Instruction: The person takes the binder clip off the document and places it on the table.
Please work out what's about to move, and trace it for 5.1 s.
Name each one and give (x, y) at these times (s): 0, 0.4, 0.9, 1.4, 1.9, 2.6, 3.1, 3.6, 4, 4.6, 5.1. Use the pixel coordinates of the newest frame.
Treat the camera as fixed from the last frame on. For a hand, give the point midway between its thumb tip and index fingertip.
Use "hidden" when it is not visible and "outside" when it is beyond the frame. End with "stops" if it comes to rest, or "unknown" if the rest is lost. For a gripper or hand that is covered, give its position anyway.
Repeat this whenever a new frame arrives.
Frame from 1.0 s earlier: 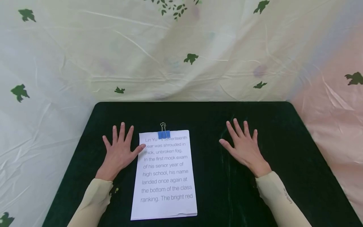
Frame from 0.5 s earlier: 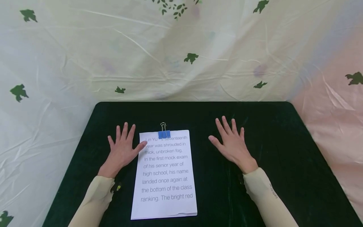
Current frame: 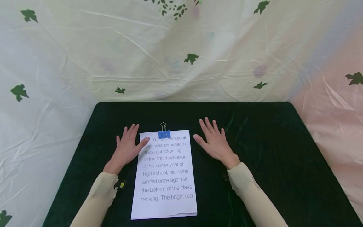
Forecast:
left hand: (143, 132) (145, 129) (146, 131) (147, 134) (148, 135) (151, 134) stops
right hand: (198, 127) (191, 127) (186, 130) (184, 132) (185, 132) (192, 132) (192, 132) (183, 126) (174, 123) (169, 122) (168, 124)

